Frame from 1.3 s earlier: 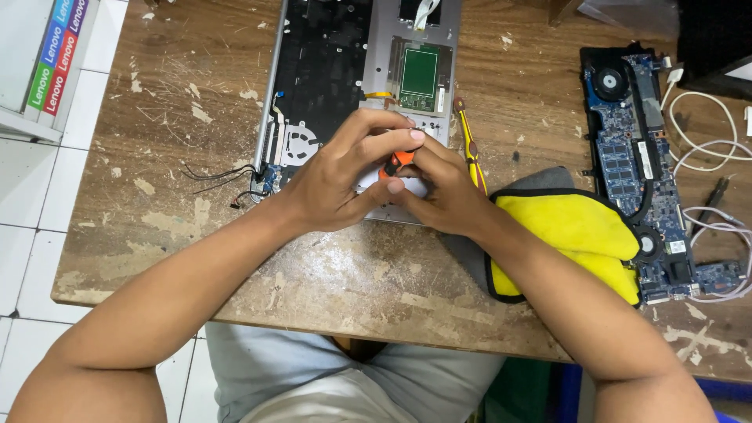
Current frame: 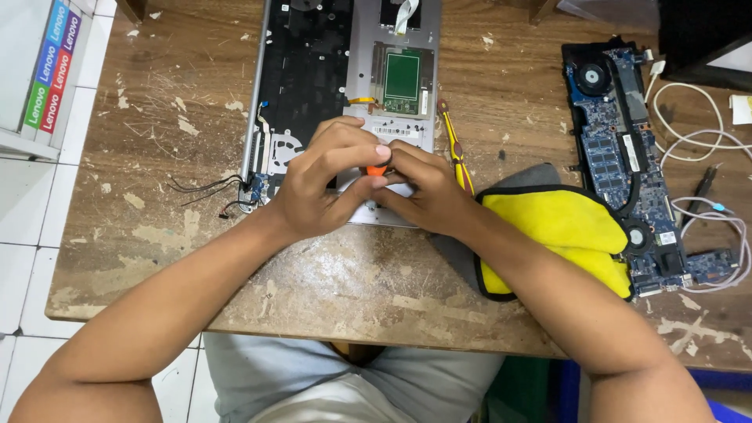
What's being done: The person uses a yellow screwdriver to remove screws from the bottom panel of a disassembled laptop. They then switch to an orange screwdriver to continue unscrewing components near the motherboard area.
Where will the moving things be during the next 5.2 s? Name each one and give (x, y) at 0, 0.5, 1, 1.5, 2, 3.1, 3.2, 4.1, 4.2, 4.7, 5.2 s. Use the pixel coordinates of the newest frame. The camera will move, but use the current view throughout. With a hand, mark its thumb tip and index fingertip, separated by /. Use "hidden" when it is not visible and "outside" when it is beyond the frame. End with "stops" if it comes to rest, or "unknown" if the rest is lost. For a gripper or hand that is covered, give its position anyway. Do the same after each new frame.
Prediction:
orange and black screwdriver: (376, 170) (378, 165) (377, 155) (382, 157) (381, 158) (379, 154) (377, 150) (370, 155) (375, 160) (371, 153) (372, 153)
left hand: (378, 175)/(385, 151) (378, 173)/(387, 143) (381, 180)/(390, 131) (384, 183)/(398, 133) (381, 181)/(395, 131) (377, 176)/(392, 126) (374, 172)/(388, 123) (371, 166)/(379, 132) (379, 169)/(382, 134) (364, 158)/(378, 129) (372, 168)/(381, 127)
right hand: (370, 185)/(369, 174) (374, 179)/(364, 170) (376, 177)/(369, 172) (377, 180)/(369, 153) (378, 178)/(371, 158) (373, 178)/(373, 166) (373, 178)/(367, 170) (373, 177)/(368, 177) (371, 182)/(366, 177) (372, 176)/(369, 165) (372, 176)/(370, 178)

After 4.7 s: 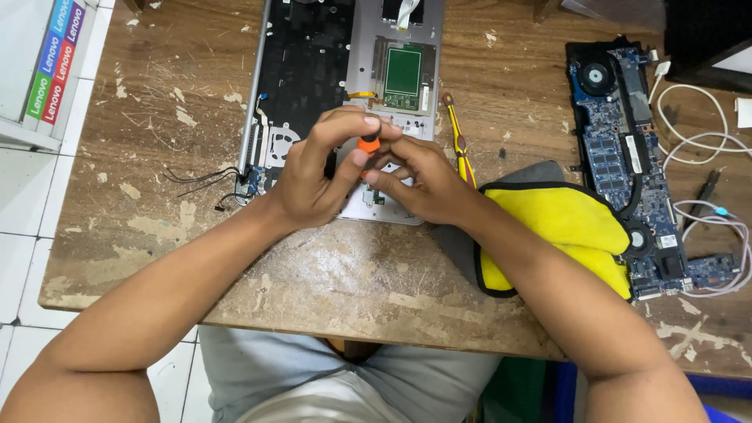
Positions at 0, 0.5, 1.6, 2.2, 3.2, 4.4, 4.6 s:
orange and black screwdriver: (368, 147) (369, 147) (368, 162) (361, 164) (361, 161) (432, 130) (432, 130)
left hand: (361, 151)/(375, 122) (368, 162)/(378, 120) (391, 182)/(378, 148) (388, 177)/(363, 149) (384, 169)/(364, 142) (371, 188)/(361, 174) (375, 185)/(364, 173)
right hand: (370, 171)/(366, 160) (370, 171)/(368, 174) (367, 186)/(363, 168) (361, 187)/(362, 169) (361, 184)/(364, 172) (385, 155)/(411, 141) (386, 153)/(412, 140)

